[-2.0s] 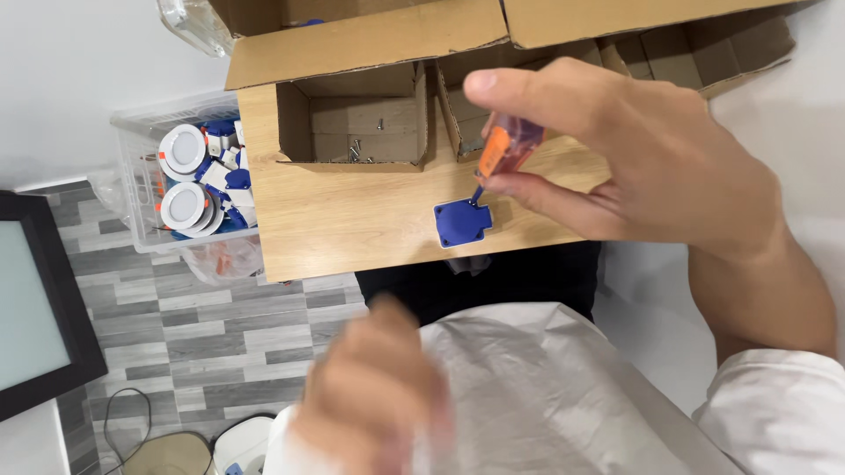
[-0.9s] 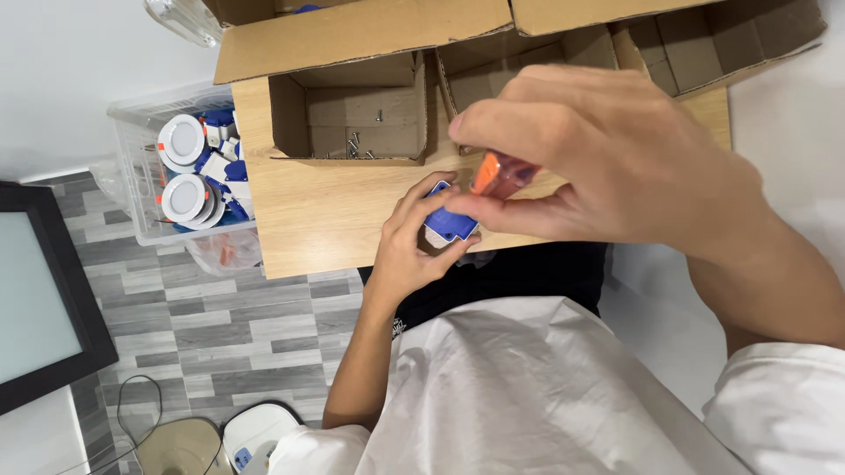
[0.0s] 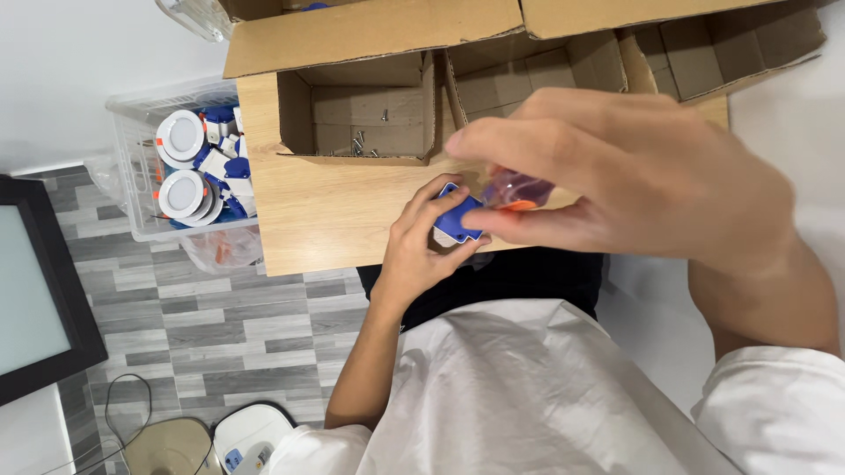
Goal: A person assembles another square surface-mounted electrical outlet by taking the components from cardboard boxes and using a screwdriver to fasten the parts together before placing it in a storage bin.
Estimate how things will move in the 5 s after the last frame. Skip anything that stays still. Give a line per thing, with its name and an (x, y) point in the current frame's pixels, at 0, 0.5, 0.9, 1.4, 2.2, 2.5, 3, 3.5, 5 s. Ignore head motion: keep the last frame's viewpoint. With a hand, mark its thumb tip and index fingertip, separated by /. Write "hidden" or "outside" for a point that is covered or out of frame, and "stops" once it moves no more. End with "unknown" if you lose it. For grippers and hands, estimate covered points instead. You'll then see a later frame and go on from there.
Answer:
orange-handled screwdriver: (511, 191) (506, 192) (505, 181) (517, 215) (510, 211) (511, 218) (500, 202) (518, 215) (506, 228)
right hand: (467, 205)/(466, 146) (517, 214)/(446, 165) (471, 200)/(457, 133) (554, 211)/(453, 185) (509, 228)/(439, 180) (527, 216)/(464, 187) (462, 208)/(465, 159) (522, 235)/(492, 187) (427, 224)/(488, 184)

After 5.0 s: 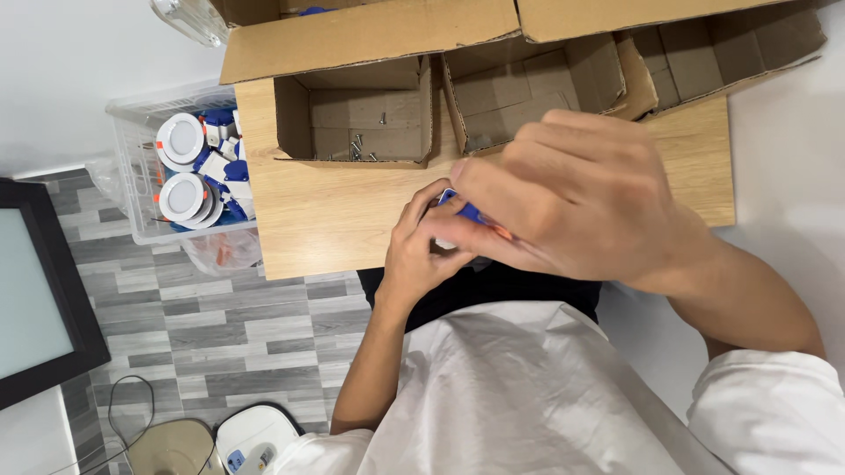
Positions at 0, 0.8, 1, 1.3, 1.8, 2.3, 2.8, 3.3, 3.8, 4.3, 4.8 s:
orange-handled screwdriver: (502, 231) (501, 214) (501, 209) (511, 221) (524, 170) (553, 206) (440, 113) (466, 114) (604, 156) (614, 206) (624, 214)
blue and white square outlet: (459, 211) (459, 231) (462, 221) (464, 226) (460, 225) (468, 226) (467, 224) (467, 224) stops
small metal screw: (383, 117) (383, 117) (383, 117) (383, 117) (383, 117) (383, 117) (383, 117) (373, 114) (409, 148) (428, 219) (435, 226)
left hand: (482, 238)/(464, 197) (488, 238)/(461, 201) (490, 240)/(464, 199) (489, 233)/(463, 203) (489, 231)/(462, 204) (503, 228)/(464, 201) (505, 228)/(463, 200) (507, 230)/(463, 200) (437, 245)/(410, 221) (428, 233)/(411, 218) (430, 236)/(423, 228)
right hand: (423, 227)/(484, 186) (465, 242)/(444, 193) (499, 230)/(443, 179) (514, 223)/(459, 198) (467, 202)/(462, 161) (548, 222)/(545, 192) (448, 130)/(477, 101) (479, 127)/(526, 101) (656, 164)/(747, 146) (680, 207)/(752, 183) (686, 220)/(761, 195)

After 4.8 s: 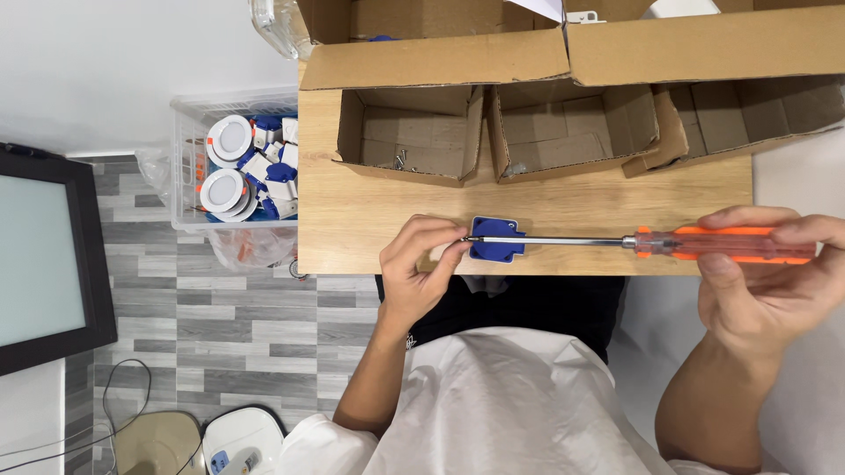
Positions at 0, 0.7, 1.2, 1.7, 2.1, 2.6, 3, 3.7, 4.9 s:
orange-handled screwdriver: (652, 243) (689, 258) (662, 250) (659, 238) (656, 248) (659, 249) (658, 256) (654, 269) (641, 268)
blue and white square outlet: (496, 240) (496, 240) (506, 244) (523, 251) stops
small metal screw: (511, 224) (511, 224) (516, 225) (525, 228) stops
small metal screw: (465, 239) (497, 259) (523, 258) (548, 253) stops
left hand: (468, 241)/(464, 232) (506, 265)/(498, 248) (506, 262)/(519, 234) (528, 274)/(536, 241) (532, 281)/(541, 244) stops
right hand: (712, 253)/(784, 236) (773, 266)/(774, 233) (713, 266)/(806, 224) (695, 255)/(763, 202) (644, 279)/(723, 202) (670, 279)/(733, 200) (637, 301)/(716, 211) (605, 276)/(713, 279) (621, 289)/(680, 242)

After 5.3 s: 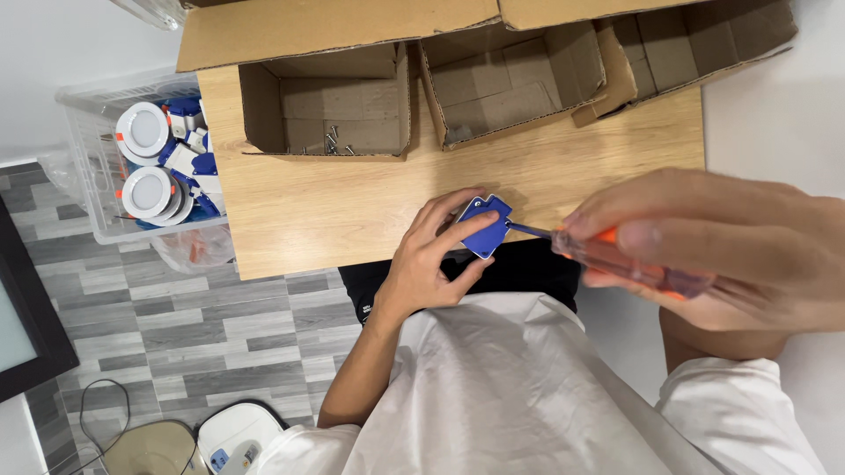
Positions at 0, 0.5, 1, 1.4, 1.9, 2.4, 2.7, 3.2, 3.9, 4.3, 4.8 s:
orange-handled screwdriver: (591, 251) (586, 240) (584, 245) (576, 241) (558, 242) (573, 236) (554, 242) (584, 236) (587, 251) (575, 230) (595, 229)
small metal screw: (478, 203) (478, 203) (478, 203) (478, 203) (479, 203) (479, 202) (478, 202) (478, 201) (478, 203) (474, 206) (466, 217)
left hand: (489, 253)/(494, 216) (490, 253)/(495, 215) (491, 253)/(496, 216) (491, 253)/(495, 215) (492, 253)/(496, 216) (491, 253)/(496, 215) (491, 253)/(495, 215) (492, 252)/(496, 214) (493, 253)/(495, 216) (501, 259)/(494, 218) (515, 249)/(488, 216)
right hand: (594, 273)/(619, 225) (519, 293)/(614, 211) (584, 275)/(578, 230) (511, 281)/(601, 218) (591, 264)/(567, 248) (503, 283)/(587, 214) (618, 251)/(562, 255) (519, 263)/(594, 204) (572, 278)/(594, 236) (555, 262)/(597, 196) (582, 263)/(581, 230)

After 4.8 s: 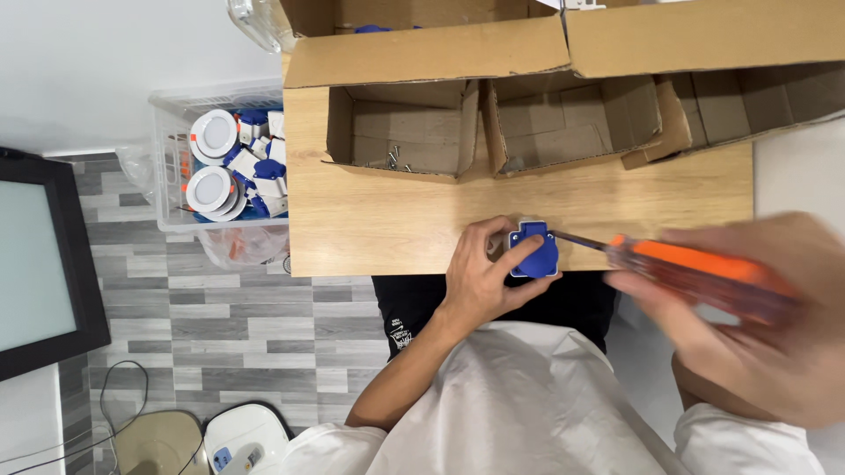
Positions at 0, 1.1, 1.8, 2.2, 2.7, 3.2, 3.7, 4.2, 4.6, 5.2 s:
orange-handled screwdriver: (647, 259) (477, 133) (572, 167) (648, 254) (636, 286) (639, 291) (647, 289) (691, 323) (694, 294) (671, 289)
small metal screw: hidden hidden (405, 138) (456, 227) (473, 280) (481, 287) (506, 302) (535, 319) (542, 274) (547, 267)
left hand: (559, 273)/(538, 238) (548, 260)/(544, 226) (557, 276)/(531, 221) (453, 269)/(446, 235) (474, 285)/(472, 275) (478, 290)/(476, 288) (490, 302)/(491, 311) (532, 294)/(554, 290) (527, 270)/(556, 272) (536, 269)/(552, 255)
right hand: (631, 289)/(632, 259) (499, 154)/(506, 138) (617, 190)/(684, 165) (726, 277)/(779, 256) (704, 298)/(736, 279) (706, 301)/(742, 280) (708, 295)/(751, 244) (780, 349)/(761, 291) (796, 339)/(754, 259) (680, 320)/(698, 262)

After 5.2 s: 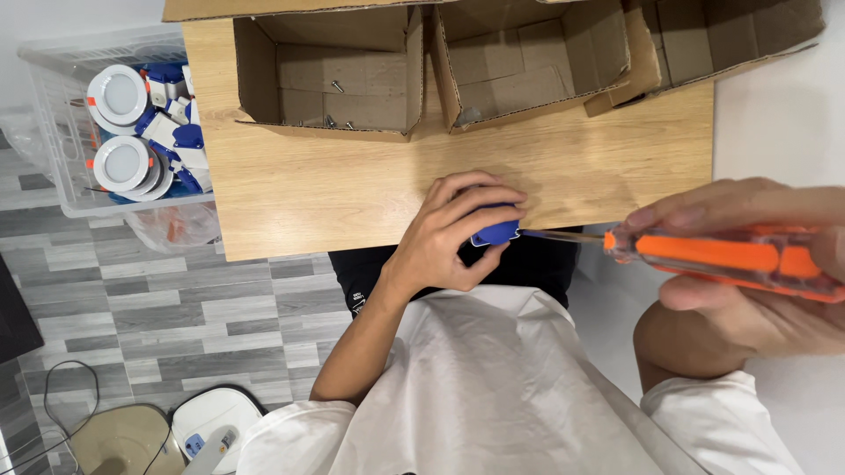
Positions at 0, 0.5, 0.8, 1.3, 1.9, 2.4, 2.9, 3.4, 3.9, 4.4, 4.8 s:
orange-handled screwdriver: (654, 248) (651, 248) (648, 251) (647, 260) (640, 252) (636, 274) (638, 261) (632, 265) (630, 255) stops
right hand: (665, 283)/(683, 217) (681, 272)/(645, 211) (633, 291)/(659, 226) (635, 301)/(671, 209) (604, 273)/(633, 251) (700, 282)/(608, 254) (583, 258)/(666, 266) (705, 272)/(607, 243) (584, 285)/(686, 265) (638, 288)/(598, 234) (585, 283)/(670, 270)

